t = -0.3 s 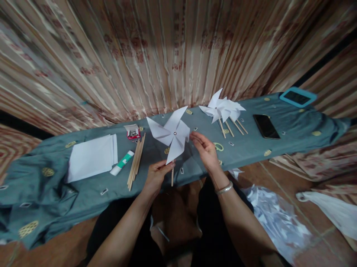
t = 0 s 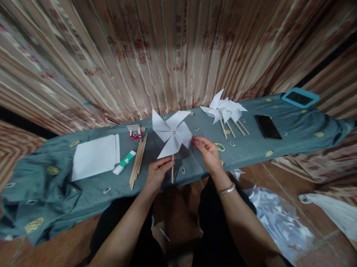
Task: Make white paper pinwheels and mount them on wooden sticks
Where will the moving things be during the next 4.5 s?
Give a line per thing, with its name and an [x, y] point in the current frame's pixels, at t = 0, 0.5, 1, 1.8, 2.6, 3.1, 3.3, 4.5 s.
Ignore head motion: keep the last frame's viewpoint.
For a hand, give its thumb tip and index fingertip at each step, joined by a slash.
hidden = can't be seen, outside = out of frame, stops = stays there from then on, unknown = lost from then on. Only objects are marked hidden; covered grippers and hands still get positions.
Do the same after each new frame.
white paper pinwheel on a wooden stick: [173, 133] [172, 133] [173, 133] [179, 136] [178, 137] [176, 136] [175, 135] [183, 139]
left hand: [176, 162]/[173, 157] [175, 161]/[173, 157] [176, 162]/[173, 157] [178, 166]/[176, 163] [177, 167]/[175, 163] [177, 166]/[174, 161] [176, 165]/[173, 159] [179, 170]/[177, 164]
right hand: [194, 141]/[193, 139] [187, 148]/[188, 145] [181, 154]/[181, 153] [198, 141]/[200, 135] [201, 142]/[201, 138] [193, 149]/[195, 144] [189, 152]/[190, 147] [201, 142]/[201, 135]

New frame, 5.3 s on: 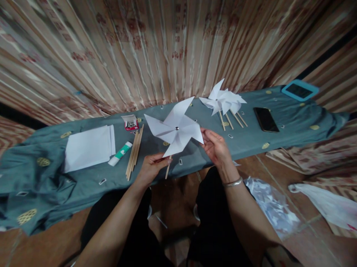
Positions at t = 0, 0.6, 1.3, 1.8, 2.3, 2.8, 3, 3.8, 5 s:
white paper pinwheel on a wooden stick: [176, 129] [168, 125] [176, 129] [177, 130] [174, 128] [173, 127] [174, 127] [170, 127] [170, 126]
left hand: [174, 161]/[172, 156] [169, 157]/[165, 151] [171, 162]/[171, 156] [172, 162]/[171, 157] [170, 158]/[168, 153] stops
right hand: [204, 131]/[201, 131] [202, 134]/[199, 131] [196, 135]/[195, 129] [195, 134]/[196, 129] [189, 140]/[191, 133] [177, 150]/[179, 142] [172, 151]/[174, 145] [190, 138]/[192, 131] [167, 153]/[168, 146]

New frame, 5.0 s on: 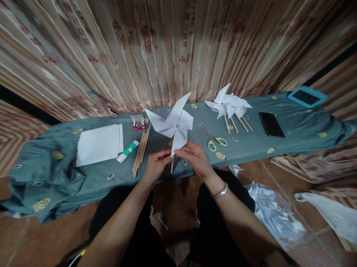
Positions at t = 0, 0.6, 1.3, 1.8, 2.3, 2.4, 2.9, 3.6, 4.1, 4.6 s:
white paper pinwheel on a wooden stick: [177, 126] [182, 131] [178, 127] [177, 126] [183, 130] [184, 131] [180, 129] [178, 127] [167, 123] [182, 130]
left hand: [177, 157]/[175, 151] [178, 161]/[176, 156] [177, 157]/[174, 151] [178, 155]/[177, 153] [179, 161]/[177, 156] [179, 161]/[177, 156] [178, 158]/[175, 153] [179, 156]/[176, 152] [174, 154]/[173, 150] [183, 162]/[179, 156]
right hand: [174, 152]/[174, 145] [201, 136]/[204, 130] [191, 143]/[191, 139] [177, 151]/[176, 153] [204, 138]/[207, 131] [202, 138]/[205, 133] [193, 143]/[194, 139] [177, 152]/[177, 147] [184, 146]/[180, 149] [200, 131]/[190, 133]

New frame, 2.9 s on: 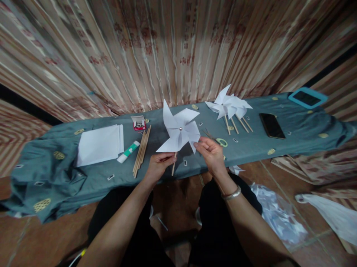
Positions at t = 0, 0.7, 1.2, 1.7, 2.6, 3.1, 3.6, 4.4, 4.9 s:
white paper pinwheel on a wooden stick: [181, 130] [179, 128] [168, 123] [182, 131] [185, 124] [171, 117] [172, 119] [166, 118] [202, 82]
left hand: [179, 159]/[175, 154] [179, 157]/[177, 152] [175, 155]/[173, 151] [183, 163]/[179, 156] [188, 154]/[184, 149] [181, 146]/[178, 142] [180, 148]/[176, 143] [178, 147]/[176, 143] [176, 147]/[175, 143]
right hand: [194, 143]/[195, 139] [178, 152]/[177, 147] [185, 146]/[181, 150] [201, 132]/[190, 134] [194, 137]/[192, 137] [200, 140]/[200, 137] [189, 149]/[188, 144] [175, 156]/[177, 155] [213, 118]/[211, 119]

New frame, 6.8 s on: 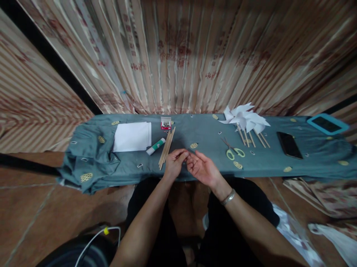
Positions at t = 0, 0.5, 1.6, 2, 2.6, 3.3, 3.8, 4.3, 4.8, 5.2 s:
square white paper sheet: [132, 136] [132, 136] [132, 136] [132, 138] [132, 137] [133, 132] [210, 122] [198, 152] [192, 152] [191, 152]
left hand: [189, 152]/[188, 153] [176, 157]/[176, 158] [179, 160]/[179, 160] unknown
right hand: [194, 152]/[188, 151] [182, 157]/[181, 155] [133, 145]/[138, 149] [138, 152]/[139, 143] [141, 143]/[144, 144] [147, 135]/[148, 138] [216, 133]/[213, 133] [204, 169]/[201, 168] [201, 150]/[198, 147] [199, 152]/[197, 145]

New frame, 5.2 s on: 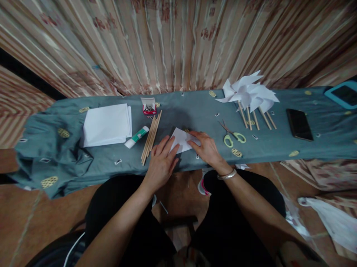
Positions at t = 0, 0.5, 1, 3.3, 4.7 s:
square white paper sheet: [180, 142] [178, 143] [182, 143] [208, 144] [191, 155]
left hand: [176, 158]/[179, 146] [186, 169]/[185, 152] [178, 172]/[178, 155] [192, 157]/[198, 159] [182, 168]/[188, 165]
right hand: [189, 141]/[187, 133] [187, 143]/[186, 134] [201, 141]/[204, 130] unknown

